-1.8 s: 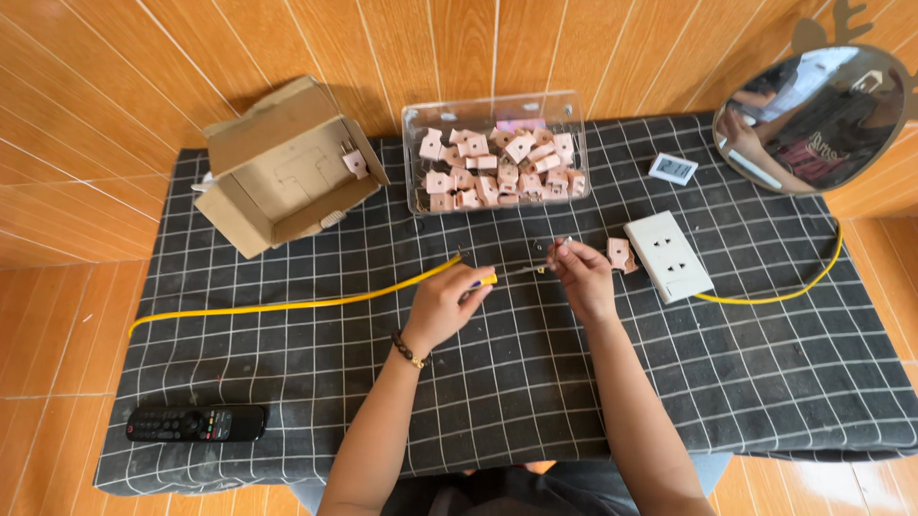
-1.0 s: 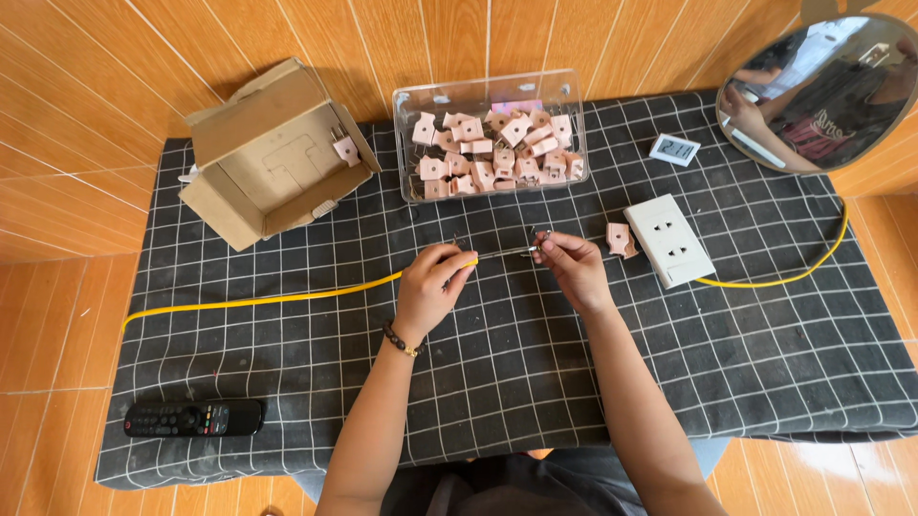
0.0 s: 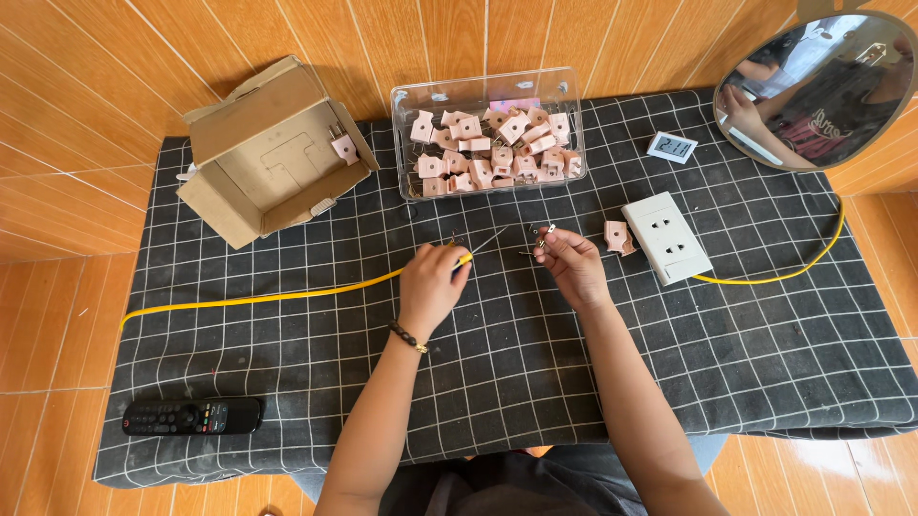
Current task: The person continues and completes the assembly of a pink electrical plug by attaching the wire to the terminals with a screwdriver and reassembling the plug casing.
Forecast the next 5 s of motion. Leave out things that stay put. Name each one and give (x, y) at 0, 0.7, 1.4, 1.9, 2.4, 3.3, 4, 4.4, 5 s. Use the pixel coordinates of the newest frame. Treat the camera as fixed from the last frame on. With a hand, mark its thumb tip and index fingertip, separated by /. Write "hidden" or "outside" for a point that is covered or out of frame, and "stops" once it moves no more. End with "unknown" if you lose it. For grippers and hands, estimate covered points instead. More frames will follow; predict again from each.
yellow-handled screwdriver: (469, 257) (472, 259) (472, 259) (472, 259) (472, 259) (472, 259) (470, 262) (445, 252) (457, 265)
yellow electrical cable: (293, 295) (293, 295) (294, 292) (311, 299) (314, 297) (315, 299) (315, 313) (322, 302) (320, 300)
metal plug prongs: (544, 236) (509, 265) (524, 248) (516, 258) (516, 264) (513, 263) (506, 265) (523, 252) (518, 252)
left hand: (467, 264)/(466, 252) (502, 275)/(501, 268) (448, 248)/(450, 239) (494, 277)/(501, 265) (496, 281)/(504, 271) (491, 283)/(499, 274) (464, 281)/(463, 254) (449, 258)/(443, 244) (454, 261)/(453, 260)
right hand: (547, 231)/(540, 224) (505, 264)/(506, 258) (527, 242)/(524, 236) (524, 248)/(517, 240) (520, 254)/(515, 246) (517, 254)/(515, 249) (508, 258)/(504, 254) (526, 242)/(522, 238) (519, 244)/(519, 241)

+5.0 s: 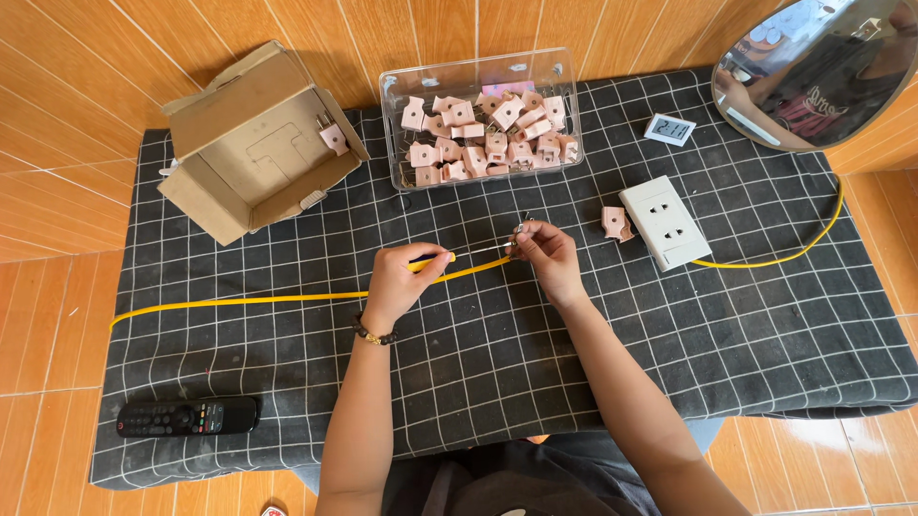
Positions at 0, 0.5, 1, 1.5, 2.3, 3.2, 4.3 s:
yellow-handled screwdriver: (452, 257) (453, 256) (456, 252) (457, 253) (462, 252) (432, 242) (432, 242)
left hand: (449, 253)/(449, 251) (445, 247)/(449, 246) (449, 255)/(460, 240) (442, 248)/(442, 227) (451, 253)/(467, 242) (489, 279)/(488, 271) (483, 267)/(496, 251)

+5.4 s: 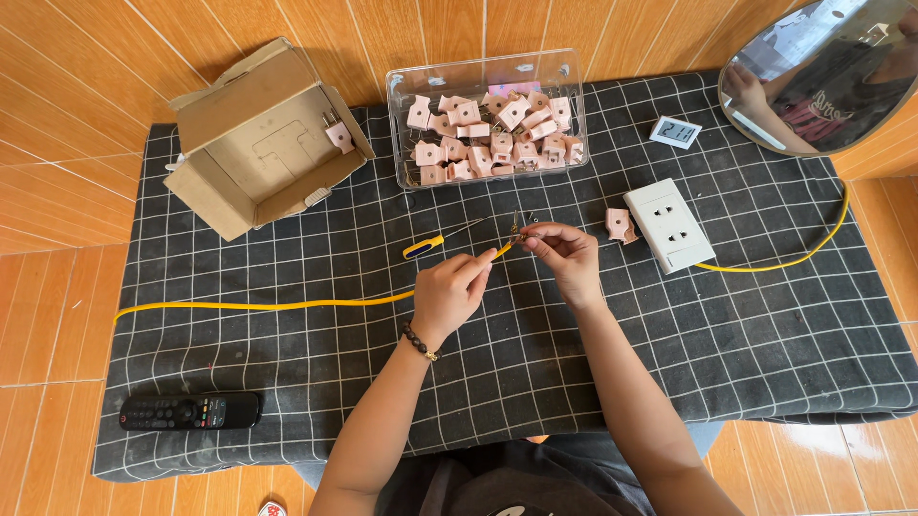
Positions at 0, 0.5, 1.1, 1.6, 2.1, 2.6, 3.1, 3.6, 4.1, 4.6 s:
yellow-handled screwdriver: (438, 241) (438, 241) (436, 235) (450, 256) (450, 257) (451, 257) (454, 254) (455, 255) (456, 257) (428, 235)
left hand: (487, 266)/(497, 252) (484, 267)/(496, 255) (424, 231)/(425, 229) (446, 250)/(449, 256) (443, 247)/(446, 261) (445, 250)/(447, 257) (448, 246)/(451, 232) (451, 248)/(457, 233) (449, 246)/(458, 239) (422, 227)/(426, 215)
right hand: (526, 238)/(529, 232) (529, 235)/(526, 231) (518, 239)/(516, 234) stops

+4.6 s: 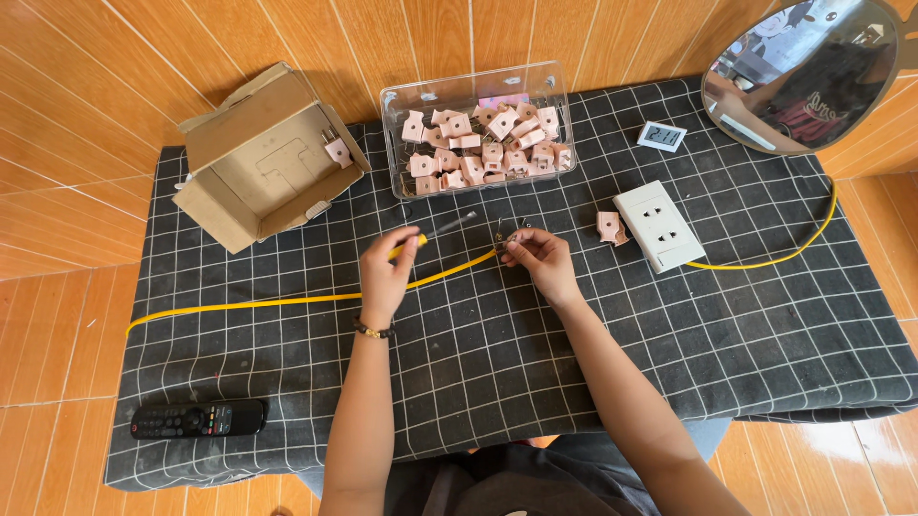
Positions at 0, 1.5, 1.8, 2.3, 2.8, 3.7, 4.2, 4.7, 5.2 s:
yellow electrical cable: (316, 300) (322, 301) (322, 300) (329, 310) (322, 318) (324, 311) stops
metal plug prongs: (503, 242) (517, 244) (517, 242) (534, 240) (517, 222) (511, 218) (515, 221) stops
pink plug casing half: (608, 225) hidden (578, 211) (551, 215) (535, 223) (553, 202) stops
pink plug casing half: (620, 236) (620, 236) (620, 236) (620, 236) (620, 236) (592, 220) (588, 223) (583, 232) (568, 203)
left hand: (415, 232)/(419, 221) (477, 273)/(483, 262) (477, 273)/(483, 263) (498, 282)/(509, 261) (486, 270)/(499, 248) stops
right hand: (503, 237)/(504, 234) (527, 237)/(558, 206) (564, 228)/(579, 205) (556, 219)/(566, 191) (532, 229)/(527, 209) (574, 219)/(586, 196) (585, 233)/(589, 210) (585, 248)/(595, 221) (560, 215)/(580, 202)

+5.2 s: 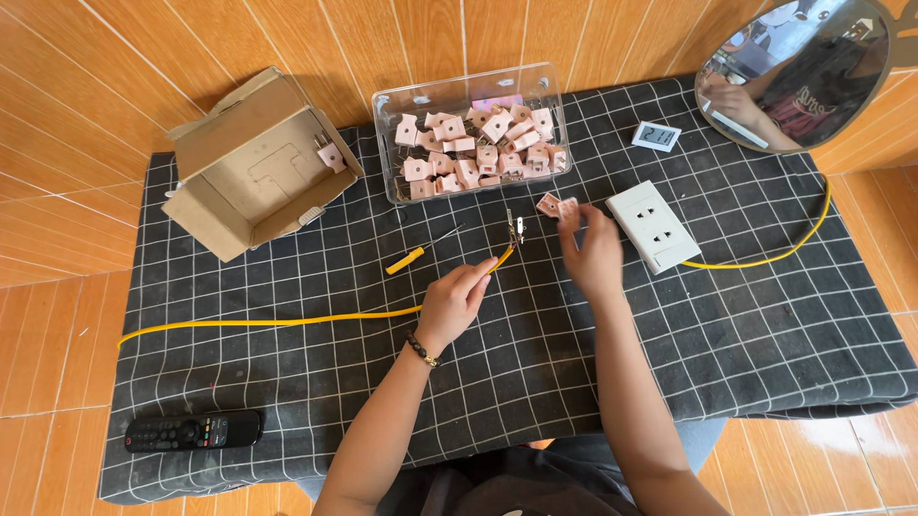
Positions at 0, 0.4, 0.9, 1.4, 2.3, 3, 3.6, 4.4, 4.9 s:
yellow electrical cable: (324, 318) (323, 317) (319, 323) (321, 331) (324, 332) (326, 327) (325, 332) (324, 336) (325, 341)
metal plug prongs: (515, 229) (517, 229) (506, 223) (516, 233) (515, 235) (513, 241) (492, 252) (478, 262) (477, 273)
pink plug casing half: (549, 206) (574, 201) (590, 206) stops
pink plug casing half: (568, 211) (567, 218) (563, 208) (527, 234) (522, 236) (518, 241) (501, 253) (488, 263) (483, 275)
left hand: (485, 276)/(499, 259) (486, 278)/(498, 262) (482, 279)/(494, 258) (479, 278)/(493, 258) (482, 283)/(493, 263) (496, 282)/(495, 266) (492, 272)/(497, 266) (469, 261)/(473, 248) (473, 265)/(478, 258)
right hand: (559, 220)/(578, 206) (555, 215)/(576, 195) (558, 219)/(571, 186) (518, 240)/(514, 227) (516, 239)/(511, 224) (516, 238)/(506, 228) (492, 257)/(482, 242) (476, 267)/(470, 252) (472, 282)/(466, 266)

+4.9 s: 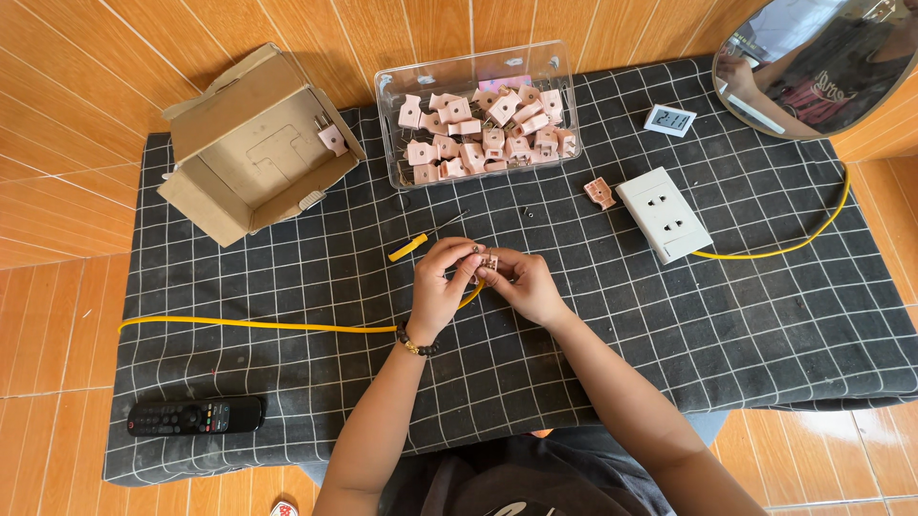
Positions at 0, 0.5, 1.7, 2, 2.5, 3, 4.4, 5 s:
metal plug prongs: (482, 261) (482, 262) (488, 267) (504, 245) (508, 243) hidden (491, 228) hidden
pink plug casing half: (600, 192) (600, 192) (600, 192) (600, 192) (600, 192) (600, 192) (489, 246) (488, 246)
pink plug casing half: (488, 262) (488, 265) (485, 277) (504, 249) (508, 247) hidden (492, 255) (492, 255)
left hand: (478, 252)/(482, 246) (480, 254)/(483, 248) (489, 259)/(487, 255) (495, 260)/(494, 243) (502, 263)/(506, 258) (568, 237)/(564, 226) (492, 260)/(498, 239) (489, 260)/(495, 236)
right hand: (476, 269)/(471, 253) (474, 271)/(468, 259) (473, 272)/(465, 265) (492, 239)/(488, 236) (501, 239)/(487, 230) (481, 219)/(477, 221) (481, 239)/(476, 246) (486, 243)/(474, 242)

